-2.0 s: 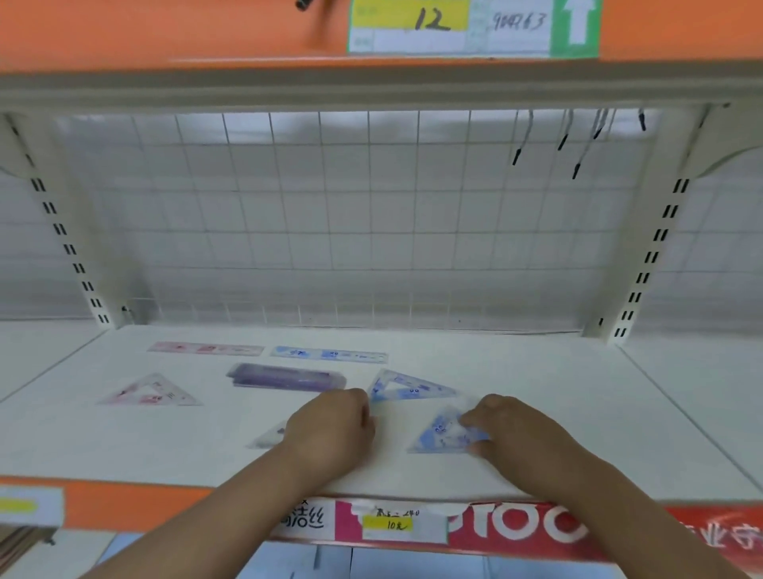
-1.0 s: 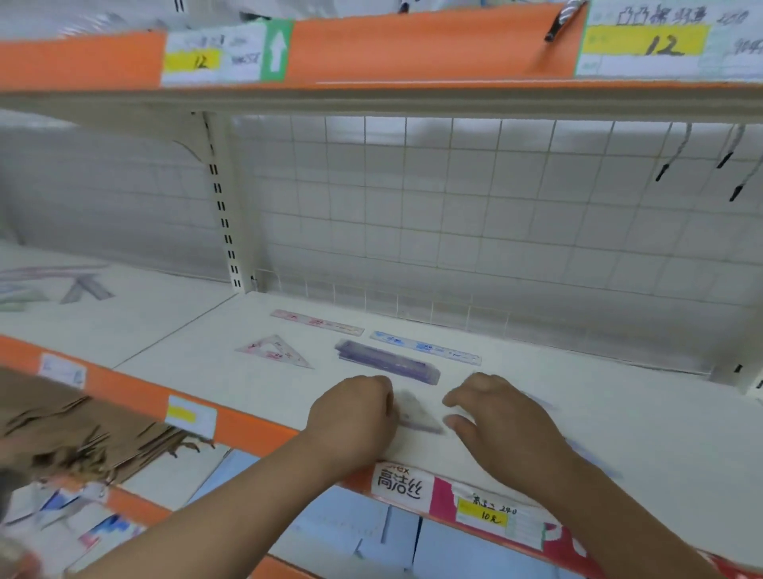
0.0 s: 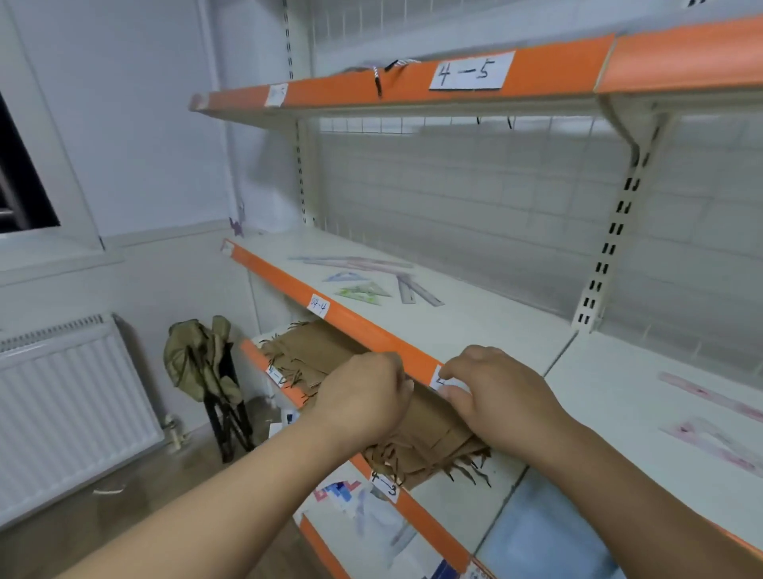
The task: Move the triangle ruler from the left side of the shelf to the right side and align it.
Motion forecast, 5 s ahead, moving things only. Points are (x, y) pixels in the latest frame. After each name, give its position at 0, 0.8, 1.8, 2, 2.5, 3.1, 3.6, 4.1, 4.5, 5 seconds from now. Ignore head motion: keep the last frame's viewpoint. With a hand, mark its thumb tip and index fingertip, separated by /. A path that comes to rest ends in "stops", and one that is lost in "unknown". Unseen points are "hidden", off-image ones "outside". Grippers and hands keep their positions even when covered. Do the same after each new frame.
green-patterned triangle ruler: (356, 295) (356, 295) (353, 290) (354, 284) (362, 267) (379, 280) (431, 307) (550, 384) (701, 505) outside
left hand: (414, 371)/(402, 382) (331, 278)/(328, 285) (346, 285)/(352, 282) (347, 281)/(348, 287) (350, 262)/(345, 270) (352, 268)/(358, 278) (396, 288)/(395, 298) (494, 347)/(494, 362) (593, 427)/(591, 447) outside
right hand: (439, 379)/(433, 365) (371, 283)/(373, 286) (361, 292)/(361, 292) (371, 281)/(356, 281) (361, 270)/(373, 255) (378, 281)/(393, 271) (428, 310)/(448, 297) (548, 391)/(579, 377) (715, 526)/(754, 504) outside

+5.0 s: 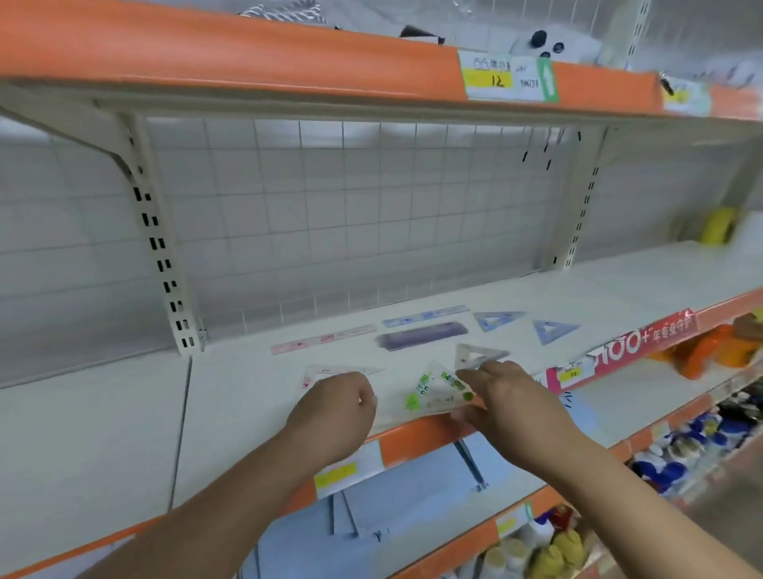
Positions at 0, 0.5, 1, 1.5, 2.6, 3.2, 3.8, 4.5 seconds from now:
green-patterned triangle ruler: (436, 393) (456, 346) (490, 316) (530, 291) (490, 299) (497, 296) hidden hidden
left hand: (363, 392)/(368, 407) (405, 331)/(405, 345) (447, 311)/(450, 324) (502, 287)/(500, 300) (480, 294)/(477, 306) (484, 297)/(483, 308) (467, 311)/(472, 324) (252, 516)/(267, 564)
right hand: (448, 405)/(449, 376) (466, 349)/(466, 323) (501, 319)/(493, 303) (540, 290)/(532, 282) (500, 298)/(495, 294) (504, 291)/(501, 289) (491, 299)/(490, 299) (311, 456)/(321, 445)

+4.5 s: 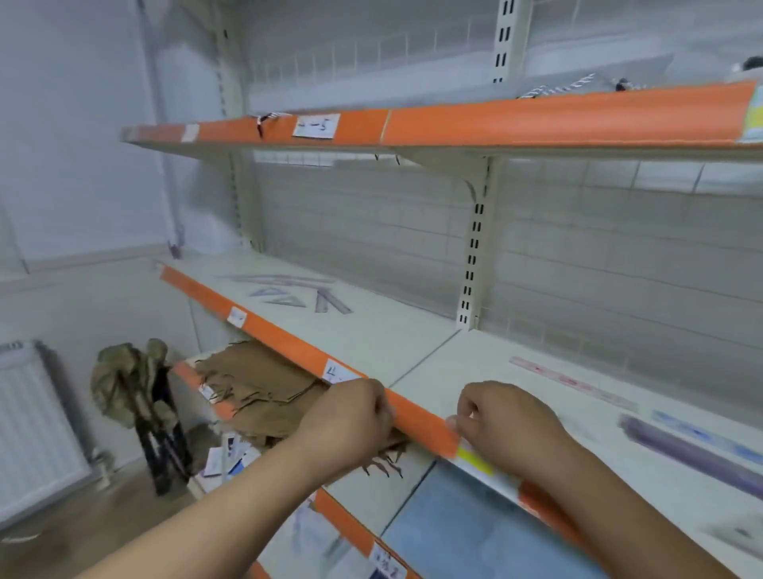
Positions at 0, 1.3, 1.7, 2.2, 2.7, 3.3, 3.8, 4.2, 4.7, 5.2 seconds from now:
blue-patterned triangle ruler: (269, 293) (269, 293) (269, 293) (266, 295) (271, 294) (273, 279) (279, 276) (292, 288) (316, 303) (384, 358)
left hand: (396, 400)/(382, 420) (243, 280)/(235, 288) (248, 280)/(250, 284) (259, 295)/(262, 293) (259, 295)/(259, 294) (262, 279)/(250, 285) (266, 271)/(261, 281) (265, 278)/(278, 281) (291, 290)/(306, 292) (354, 332)/(363, 337)
right hand: (449, 410)/(464, 416) (286, 291)/(283, 297) (282, 281)/(284, 284) (270, 291)/(271, 290) (267, 297)/(281, 290) (286, 277)/(281, 266) (277, 279)/(287, 269) (291, 291)/(304, 281) (314, 309)/(332, 293) (385, 367)/(406, 342)

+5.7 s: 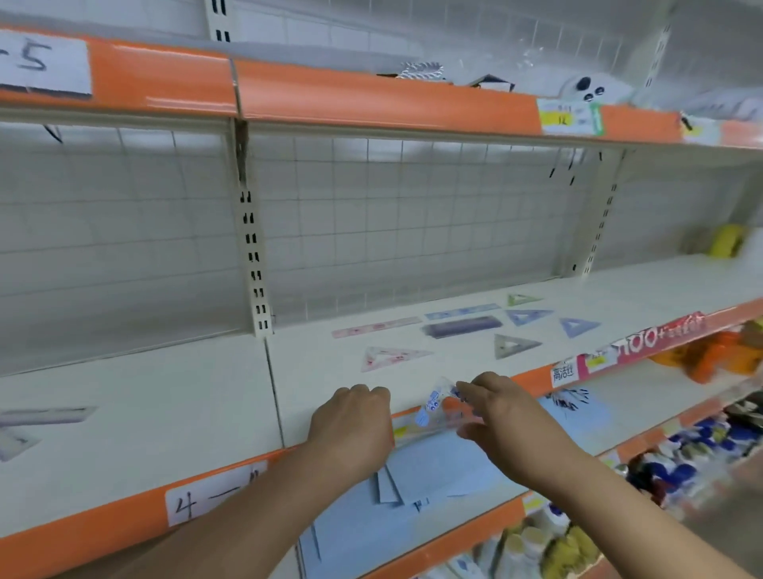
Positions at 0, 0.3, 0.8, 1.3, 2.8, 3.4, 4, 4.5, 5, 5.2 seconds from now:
blue-patterned triangle ruler: (442, 407) (492, 387) (528, 337) (546, 324) (572, 328) stops
left hand: (371, 411)/(378, 407) (425, 377)/(432, 373) (477, 331)/(489, 333) (505, 316)/(507, 321) (538, 312)/(529, 317) (532, 314)/(525, 321) (412, 388)/(409, 407) outside outside outside
right hand: (455, 420)/(447, 379) (501, 393)/(494, 356) (540, 341)/(533, 310) (558, 328)/(545, 306) (583, 323)/(571, 324) (563, 308)/(553, 311) (442, 386)/(431, 390) outside outside outside

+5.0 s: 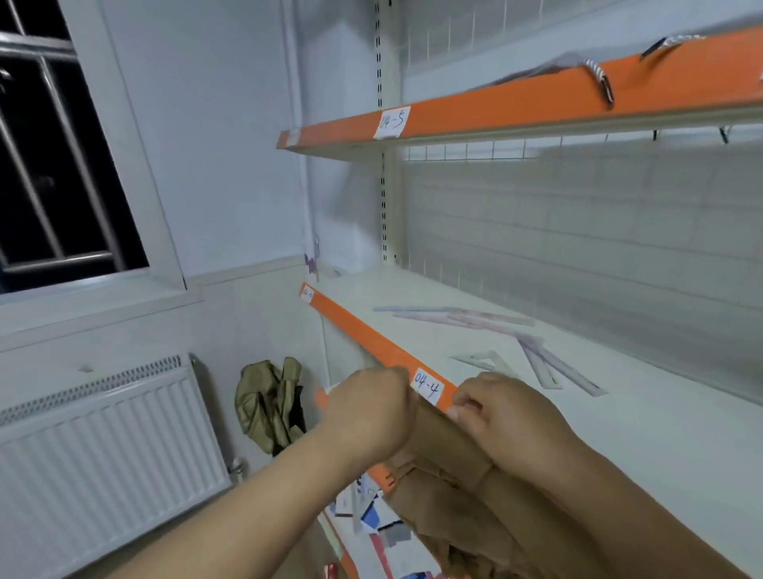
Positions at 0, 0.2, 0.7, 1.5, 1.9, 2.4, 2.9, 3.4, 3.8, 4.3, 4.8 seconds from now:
clear gray triangle ruler: (486, 362) (486, 362) (486, 362) (482, 363) (483, 352) (521, 364) (606, 428) outside hidden hidden hidden
left hand: (407, 376)/(395, 394) (407, 355)/(399, 369) (440, 330)/(434, 340) (465, 349)/(464, 345) (470, 348)/(470, 341) (501, 358)/(483, 357) (541, 380)/(550, 395) outside unknown
right hand: (448, 396)/(449, 399) (454, 361)/(449, 367) (509, 357)/(500, 363) (495, 362)/(490, 363) (482, 354)/(481, 339) (510, 367)/(531, 340) (609, 436)/(646, 396) outside unknown

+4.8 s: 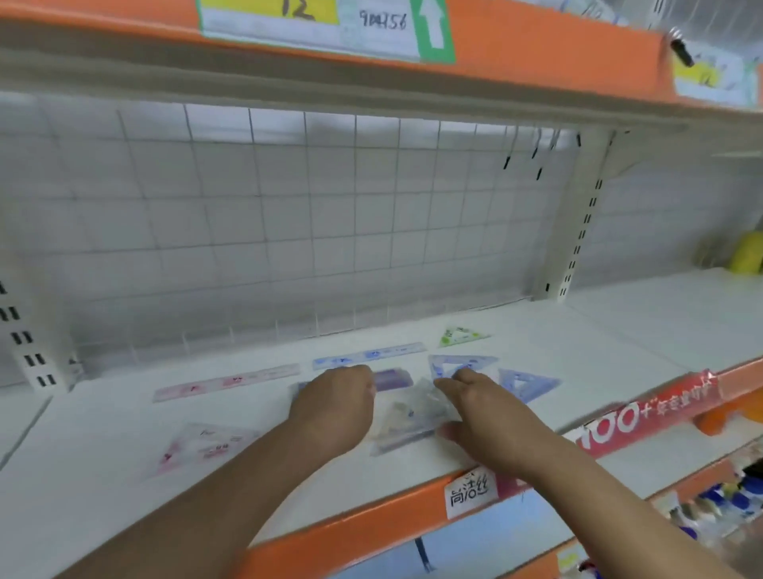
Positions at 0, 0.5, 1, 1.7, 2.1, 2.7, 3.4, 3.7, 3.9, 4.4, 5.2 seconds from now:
clear gray triangle ruler: (420, 413) (400, 427) (398, 427) (402, 433) hidden hidden hidden hidden hidden hidden hidden
left hand: (357, 383)/(370, 393) (344, 391)/(343, 406) (344, 393)/(340, 407) (341, 409)/(331, 418) (293, 453)/(282, 472) unknown
right hand: (441, 418)/(434, 387) (415, 433)/(409, 405) (410, 430)/(409, 412) (392, 401)/(392, 394) (343, 443)/(355, 440) outside unknown

